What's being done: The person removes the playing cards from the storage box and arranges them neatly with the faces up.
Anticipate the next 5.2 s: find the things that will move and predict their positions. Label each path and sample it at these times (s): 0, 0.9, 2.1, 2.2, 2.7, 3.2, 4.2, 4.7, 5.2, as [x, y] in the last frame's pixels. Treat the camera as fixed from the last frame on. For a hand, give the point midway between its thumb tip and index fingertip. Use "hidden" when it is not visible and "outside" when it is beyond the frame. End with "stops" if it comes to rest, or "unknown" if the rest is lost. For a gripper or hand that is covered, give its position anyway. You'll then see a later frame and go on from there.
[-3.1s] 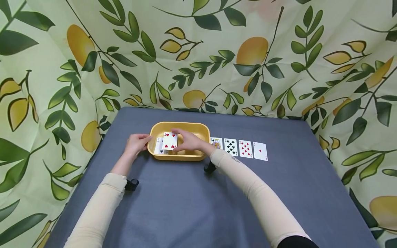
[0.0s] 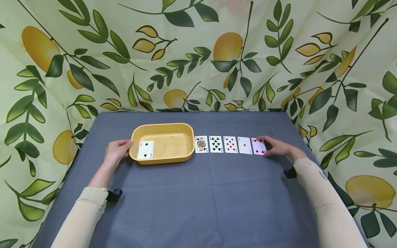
two of spades card: [146, 149] [146, 149] [146, 149] [146, 149] [146, 149] [145, 150] [145, 149] [152, 143] [168, 140]
right hand: [263, 147] [244, 131] [172, 133] [167, 134] [153, 143] [146, 149] [145, 148] [153, 143] [169, 141]

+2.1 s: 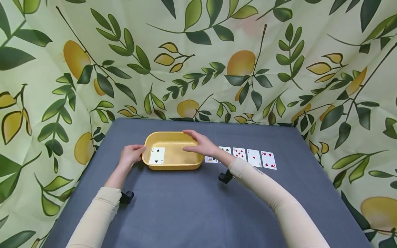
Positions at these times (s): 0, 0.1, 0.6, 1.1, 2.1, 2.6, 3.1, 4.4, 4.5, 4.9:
two of spades card: [157, 156] [157, 156] [157, 156] [156, 156] [157, 154] [164, 148] [180, 147] [213, 178] stops
right hand: [184, 140] [180, 141] [166, 148] [159, 154] [158, 153] [166, 149] [182, 147] [215, 181] stops

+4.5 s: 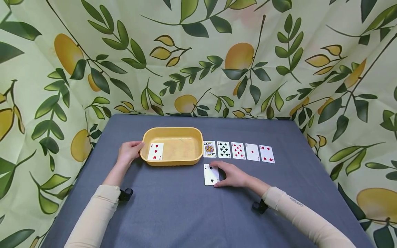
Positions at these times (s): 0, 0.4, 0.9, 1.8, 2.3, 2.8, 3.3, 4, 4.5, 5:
three of hearts card: [155, 152] [155, 152] [155, 152] [155, 152] [155, 152] [154, 151] [154, 151] [154, 150] [160, 147] [178, 142]
right hand: [213, 177] [213, 177] [213, 174] [179, 139] [160, 147] [156, 150] [156, 150] [156, 150] [162, 146] [180, 143]

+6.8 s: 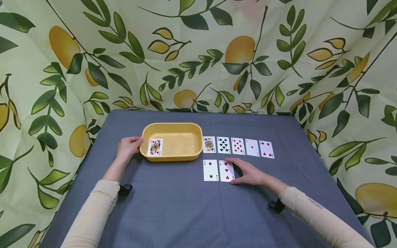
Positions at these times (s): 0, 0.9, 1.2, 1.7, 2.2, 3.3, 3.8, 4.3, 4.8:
three of hearts card: [227, 171] [211, 167] stops
right hand: [229, 172] [208, 151] [192, 144] [174, 139] [161, 141] [156, 145] [158, 143] stops

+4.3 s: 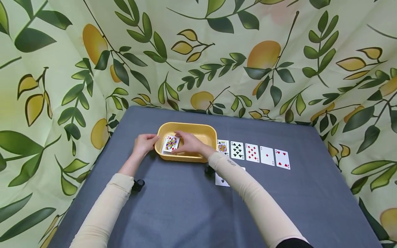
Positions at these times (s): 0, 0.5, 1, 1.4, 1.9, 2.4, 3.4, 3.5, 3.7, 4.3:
queen of diamonds card: [171, 144] [172, 142] [191, 136] [212, 140] [244, 159] [257, 174] [256, 179] stops
right hand: [173, 142] [174, 141] [194, 134] [216, 138] [249, 158] [262, 175] [261, 179] [261, 179] [260, 175] [249, 152]

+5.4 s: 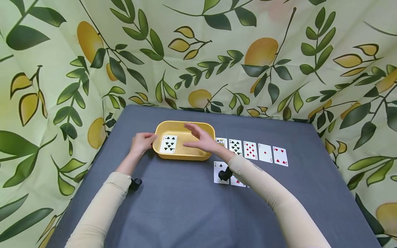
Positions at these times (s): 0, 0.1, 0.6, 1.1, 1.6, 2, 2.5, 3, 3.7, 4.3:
eight of spades card: [168, 144] [168, 144] [168, 144] [168, 144] [168, 143] [168, 143] [168, 144] [169, 143] [192, 138] [234, 148]
right hand: [186, 134] [182, 135] [171, 141] [169, 142] [169, 142] [169, 142] [168, 143] [169, 141] [193, 138] [235, 148]

